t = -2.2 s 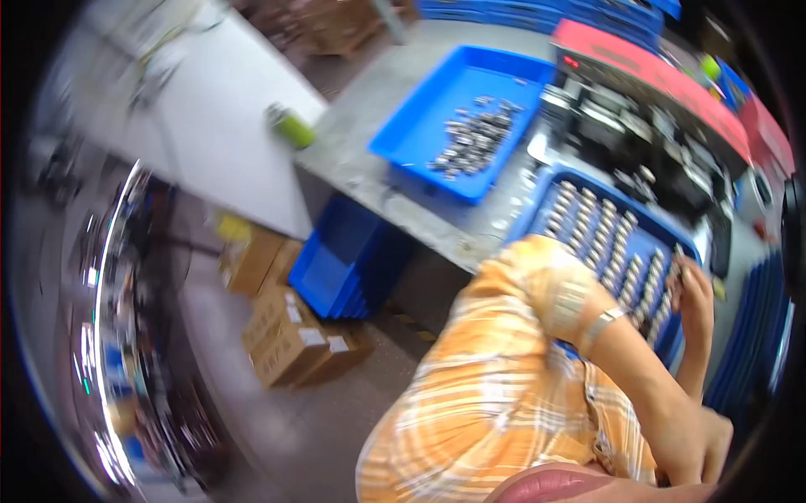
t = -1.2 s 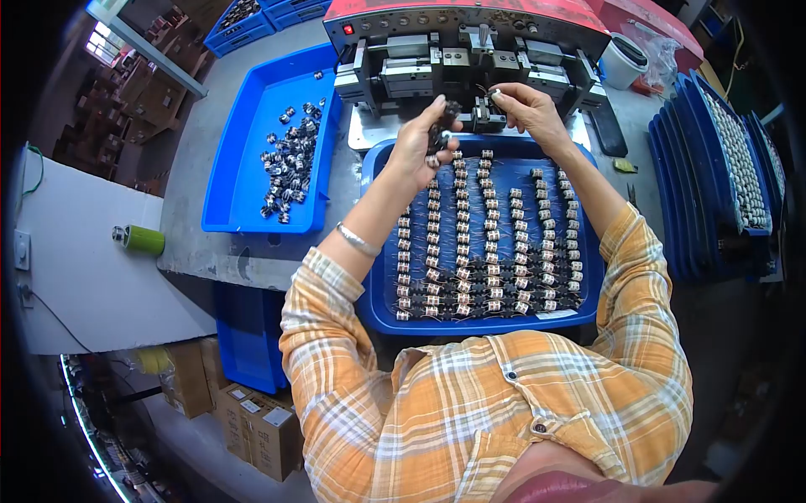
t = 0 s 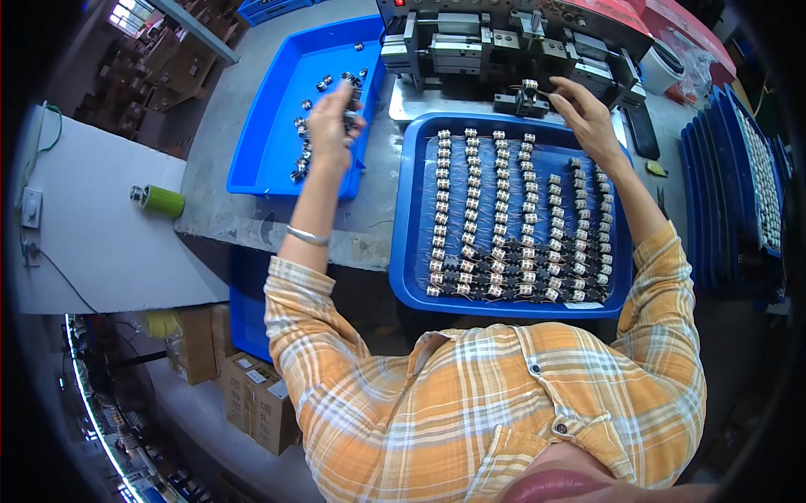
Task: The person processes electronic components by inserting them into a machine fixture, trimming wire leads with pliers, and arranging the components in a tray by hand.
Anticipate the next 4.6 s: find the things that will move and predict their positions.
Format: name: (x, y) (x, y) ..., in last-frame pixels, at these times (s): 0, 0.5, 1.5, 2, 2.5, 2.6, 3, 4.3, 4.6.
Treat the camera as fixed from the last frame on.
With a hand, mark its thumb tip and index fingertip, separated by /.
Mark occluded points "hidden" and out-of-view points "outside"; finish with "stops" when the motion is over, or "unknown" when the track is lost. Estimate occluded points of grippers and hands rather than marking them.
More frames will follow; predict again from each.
small coil component with wire leads: (529, 88) (529, 88) (529, 88) (529, 88) (506, 94) (509, 85) (469, 132) hidden hidden
small coil component with wire leads: hidden hidden hidden (488, 133) (539, 112) (542, 106) (526, 94) (510, 88) (520, 91)
left hand: (346, 84)/(351, 97) (422, 167)/(422, 162) (506, 196)/(501, 192) (474, 129)/(478, 133) (510, 97)/(497, 86) (509, 89)/(500, 81) (479, 105)/(488, 110) (486, 125)/(491, 130) (500, 118)/(504, 123)
right hand: (555, 100)/(553, 81) (569, 161)/(557, 158) (707, 401)/(689, 401) (547, 118)/(529, 125) (541, 112)/(535, 107) (541, 104)/(538, 101) (528, 97)/(523, 91) (514, 91)/(513, 80) (526, 95)/(524, 82)

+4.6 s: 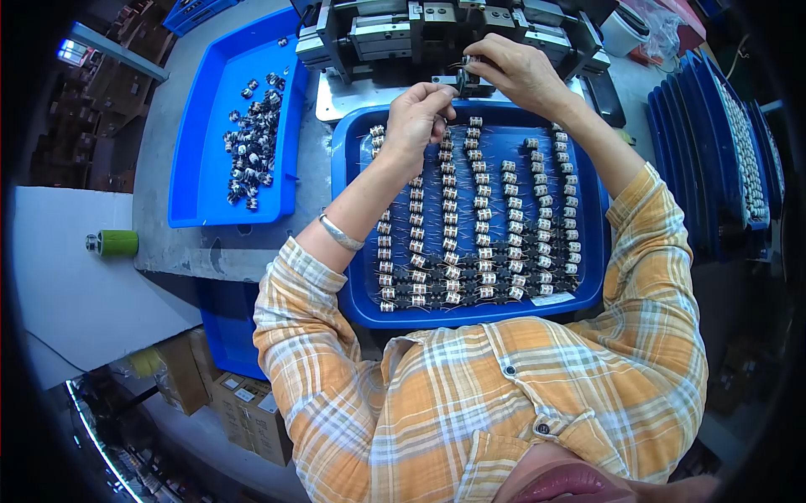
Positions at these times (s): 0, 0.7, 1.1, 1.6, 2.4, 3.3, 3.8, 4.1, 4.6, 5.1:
red-handled pliers: (620, 164) (620, 164) (620, 164) (620, 164) (620, 164) (620, 164) (620, 164) (613, 165) (622, 179) (534, 160)
small coil component with wire leads: (469, 62) (488, 53) (507, 39) (490, 72) (494, 67) (489, 67) (482, 77) (473, 107) (452, 117) (453, 138)
left hand: (450, 91)/(455, 95) (468, 81)/(469, 86) (477, 75)/(479, 78) (487, 80)/(487, 65) (460, 86)/(465, 85) (468, 71)/(474, 70) (477, 80)/(481, 77) (458, 103)/(477, 109) (434, 109)/(466, 115) (440, 135)/(459, 128)
right hand: (475, 65)/(471, 52) (493, 57)/(489, 48) (516, 44)/(507, 33) (507, 61)/(491, 65) (499, 61)/(490, 59) (506, 63)/(491, 63) (503, 85)/(490, 78) (606, 161)/(622, 151) (631, 174)/(618, 162) (548, 187)/(518, 165)

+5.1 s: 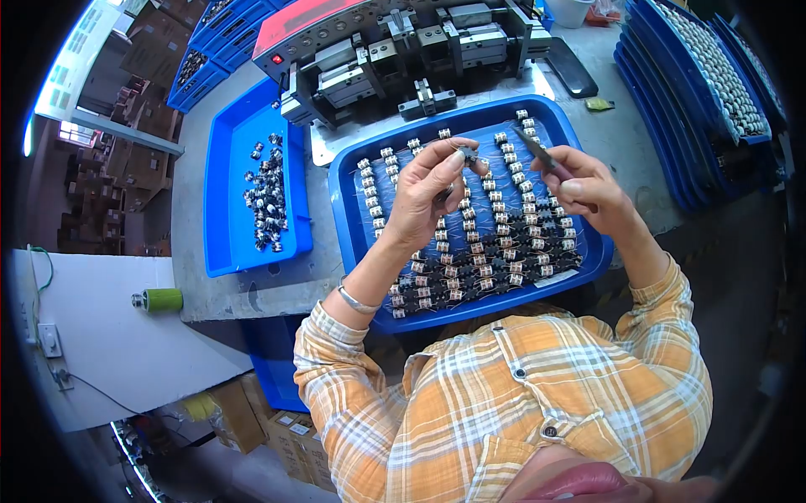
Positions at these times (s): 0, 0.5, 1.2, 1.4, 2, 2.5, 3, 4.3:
red-handled pliers: (544, 157) (541, 181) (519, 183) (514, 184) (510, 185) (511, 187) (523, 178) (637, 132)
small coil component with wire leads: (467, 155) (470, 162) (468, 167) (469, 170) (478, 174) (481, 177) (482, 166) (491, 137)
left hand: (454, 155)/(471, 144) (456, 158)/(477, 152) (455, 164)/(475, 157) (457, 166)/(476, 159) (466, 171)/(481, 164) (471, 177)/(485, 167) (470, 166)/(482, 159) (484, 154)/(476, 136)
right hand: (568, 181)/(536, 167) (555, 178)/(524, 187) (544, 200)/(526, 200) (535, 208)/(521, 200) (534, 215)/(521, 198) (535, 214)/(519, 201) (542, 198)/(524, 181) (505, 131)/(496, 140)

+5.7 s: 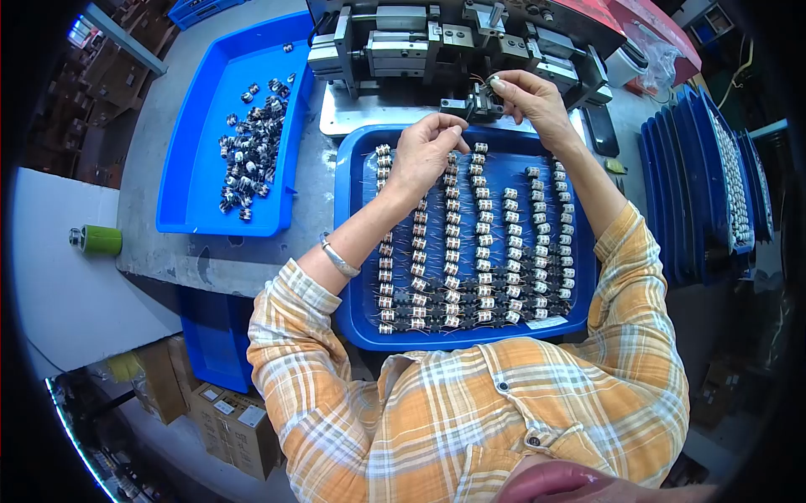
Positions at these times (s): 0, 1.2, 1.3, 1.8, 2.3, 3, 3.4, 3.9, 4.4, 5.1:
small coil component with wire leads: (492, 86) (503, 91) (505, 90) (519, 90) (514, 89) (495, 90) (461, 72) (461, 72) (461, 72) (439, 87)
small coil component with wire leads: hidden hidden hidden hidden hidden hidden hidden hidden (470, 146) (467, 88)
left hand: (457, 129)/(465, 128) (494, 100)/(496, 105) (497, 98)/(498, 104) (511, 93)/(509, 101) (504, 94)/(502, 101) (482, 82)/(486, 101) (425, 75)/(422, 84) (471, 221)/(465, 214) (445, 138)/(442, 136) (448, 90)/(437, 78)
right hand: (497, 84)/(492, 81) (512, 93)/(506, 84) (516, 90)/(509, 84) (531, 91)/(520, 82) (530, 96)/(520, 76) (509, 94)/(499, 86) (509, 69)/(505, 79) (506, 135)/(499, 146) (482, 142)/(467, 143) (470, 87)/(464, 87)

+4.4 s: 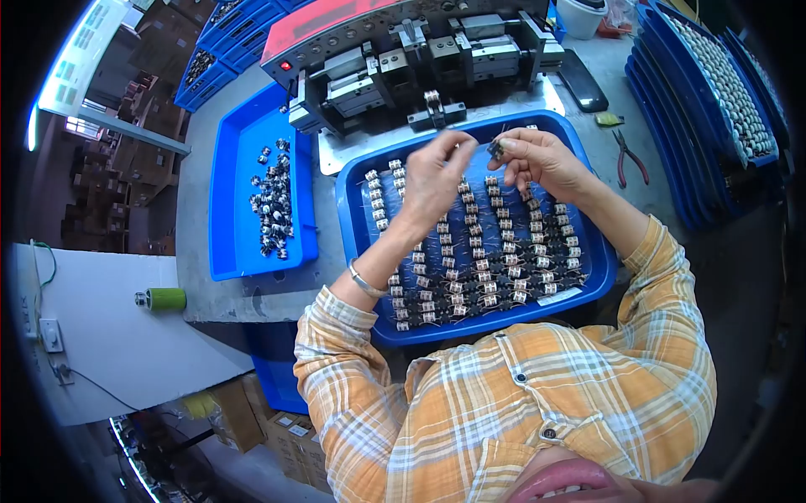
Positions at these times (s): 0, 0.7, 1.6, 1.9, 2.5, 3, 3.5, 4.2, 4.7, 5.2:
small coil component with wire leads: (432, 98) (454, 98) hidden hidden hidden hidden hidden hidden hidden hidden
small coil component with wire leads: (497, 148) (480, 92) (471, 89) (461, 95) (446, 91) (432, 88) (457, 85) hidden hidden hidden
small coil component with wire leads: hidden hidden hidden hidden hidden (502, 136) (497, 98) (484, 78) (471, 83) (470, 81)
handful of black coil components: hidden hidden (435, 162) (432, 168) hidden hidden hidden (443, 138) (443, 142) (434, 157)
left hand: (472, 147)/(470, 146) (464, 99)/(450, 91) (437, 134)/(441, 128) (430, 133)/(437, 128) (547, 207)/(540, 200) (492, 136)/(487, 138) (464, 89)/(445, 86) (442, 109)/(450, 112) (444, 110)/(448, 104) (474, 225)/(472, 220)
right hand: (509, 141)/(497, 146) (484, 90)/(479, 92) (474, 89)/(470, 84) (465, 97)/(462, 86) (497, 112)/(495, 117) (522, 142)/(507, 142) (496, 97)/(492, 93) (488, 81)/(481, 75) (476, 84)/(472, 74) (469, 115)/(460, 108)

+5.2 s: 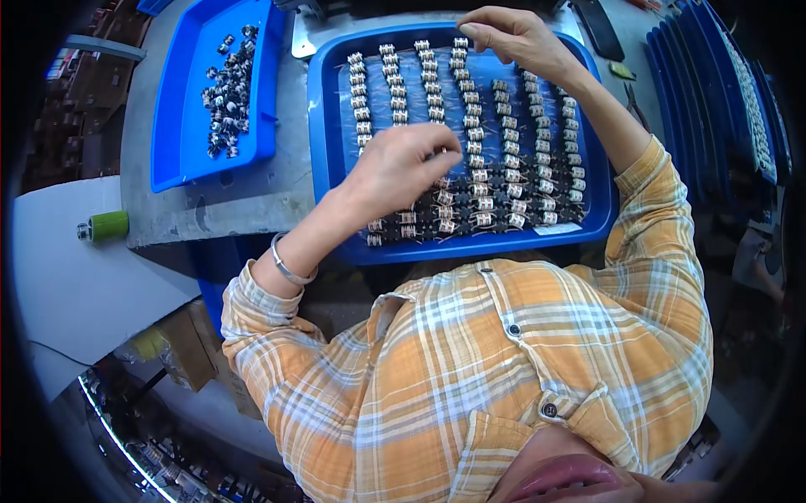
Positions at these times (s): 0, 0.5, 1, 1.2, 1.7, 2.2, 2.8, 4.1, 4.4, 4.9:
small coil component with wire leads: (478, 0) outside outside outside hidden hidden hidden hidden hidden hidden
small coil component with wire leads: hidden (457, 92) (517, 12) outside outside outside hidden outside (487, 5) (459, 6)
small coil component with wire leads: hidden hidden hidden hidden hidden hidden hidden (486, 51) (525, 32) (517, 7)
handful of black coil components: (419, 72) (404, 92) (425, 15) outside (418, 48) (422, 55) (364, 110) (438, 47) (466, 7) (444, 38)
left hand: (456, 158)/(453, 151) (443, 85)/(440, 83) outside outside (421, 11)/(432, 22) (425, 17)/(436, 29) (378, 61)/(389, 80) (473, 44)/(468, 46) (493, 7)/outside outside/(463, 12)
right hand: (471, 34)/(460, 26) (497, 75)/(474, 61) (524, 10)/(513, 8) outside outside outside (657, 426)/(651, 345) (517, 59)/(487, 48) (543, 27)/(521, 24) (527, 3)/(516, 2)

